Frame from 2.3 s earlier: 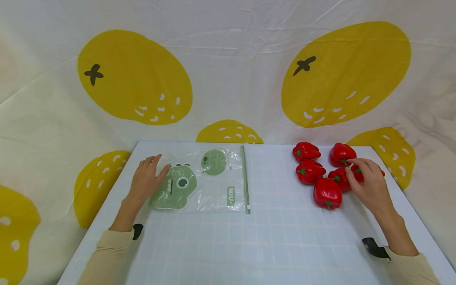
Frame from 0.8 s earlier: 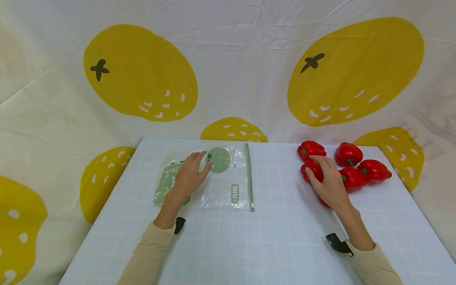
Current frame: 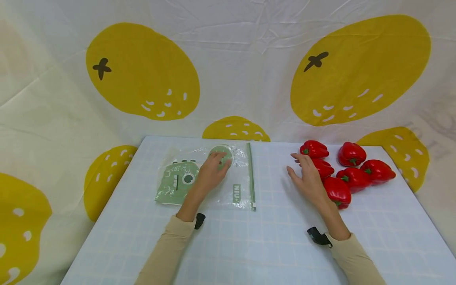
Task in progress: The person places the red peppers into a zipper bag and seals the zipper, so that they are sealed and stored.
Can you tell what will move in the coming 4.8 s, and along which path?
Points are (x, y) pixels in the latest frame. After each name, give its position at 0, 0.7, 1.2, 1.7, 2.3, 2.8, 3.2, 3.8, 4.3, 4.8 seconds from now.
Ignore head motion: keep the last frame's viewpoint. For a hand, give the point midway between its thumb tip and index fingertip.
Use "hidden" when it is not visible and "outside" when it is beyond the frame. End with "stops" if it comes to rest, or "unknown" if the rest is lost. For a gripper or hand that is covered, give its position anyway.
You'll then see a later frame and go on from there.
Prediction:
left hand: (227, 158) (244, 162) (253, 171) (251, 175) (247, 176) (248, 179) (245, 180) (238, 178) (231, 175) (239, 175)
right hand: (290, 164) (276, 164) (269, 169) (266, 173) (260, 176) (256, 178) (257, 180) (258, 181) (260, 181) (262, 179)

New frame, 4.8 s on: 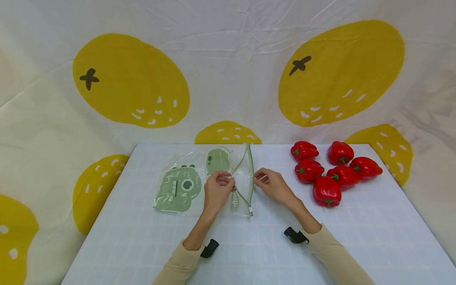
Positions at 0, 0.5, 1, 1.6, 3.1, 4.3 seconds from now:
red bell pepper: (327, 192) (327, 192) (327, 192) (327, 192) (314, 194) (277, 179)
right hand: (255, 181) (271, 176) (289, 178) (309, 185) (314, 193) (277, 179)

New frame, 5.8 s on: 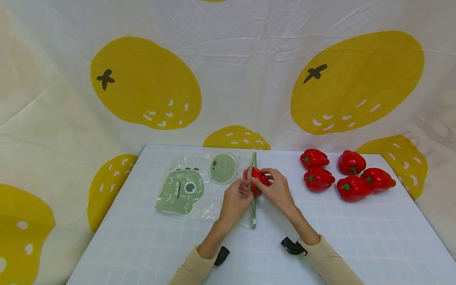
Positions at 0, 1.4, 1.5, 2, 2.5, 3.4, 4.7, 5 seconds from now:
red bell pepper: (256, 180) (244, 176) (243, 176) (237, 175) (232, 174) stops
right hand: (255, 177) (250, 174) (249, 175) (245, 174) (241, 175) (243, 174) (280, 173) (292, 173)

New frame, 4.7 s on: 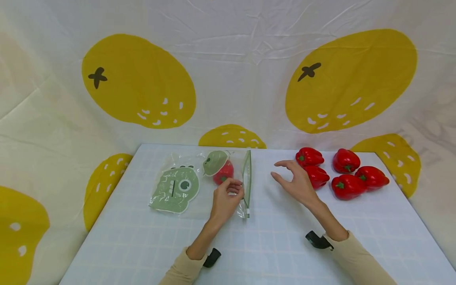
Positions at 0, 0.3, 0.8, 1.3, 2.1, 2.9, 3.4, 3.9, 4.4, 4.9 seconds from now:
red bell pepper: (315, 177) (315, 177) (315, 177) (312, 178) (312, 179) (310, 179) (298, 175) (282, 171) (267, 169) (256, 172)
right hand: (274, 172) (286, 172) (304, 176) (310, 181) (310, 180) (310, 178) (303, 173) (290, 168) (275, 166) (263, 169)

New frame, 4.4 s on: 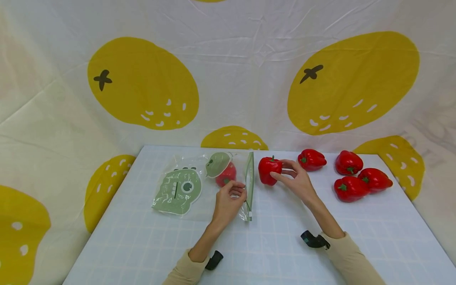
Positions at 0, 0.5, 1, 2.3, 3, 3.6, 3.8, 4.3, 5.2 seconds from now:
red bell pepper: (270, 170) (259, 173) (250, 176) (237, 174) (233, 175) (228, 175) stops
right hand: (278, 168) (266, 170) (257, 172) (247, 171) (243, 172) (238, 171) (241, 172) (251, 173) (273, 164)

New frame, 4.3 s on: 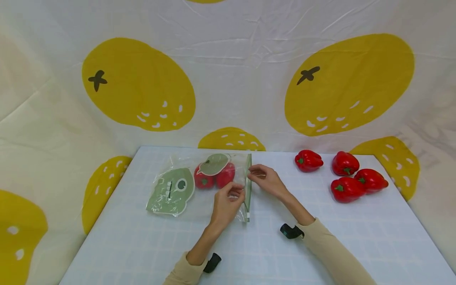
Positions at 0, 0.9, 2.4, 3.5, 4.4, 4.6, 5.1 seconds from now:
red bell pepper: (309, 161) (309, 161) (307, 160) (304, 164) (284, 169) (278, 169) (265, 172)
right hand: (248, 174) (271, 165) (303, 160) (306, 162) (289, 163) (284, 163) (271, 166)

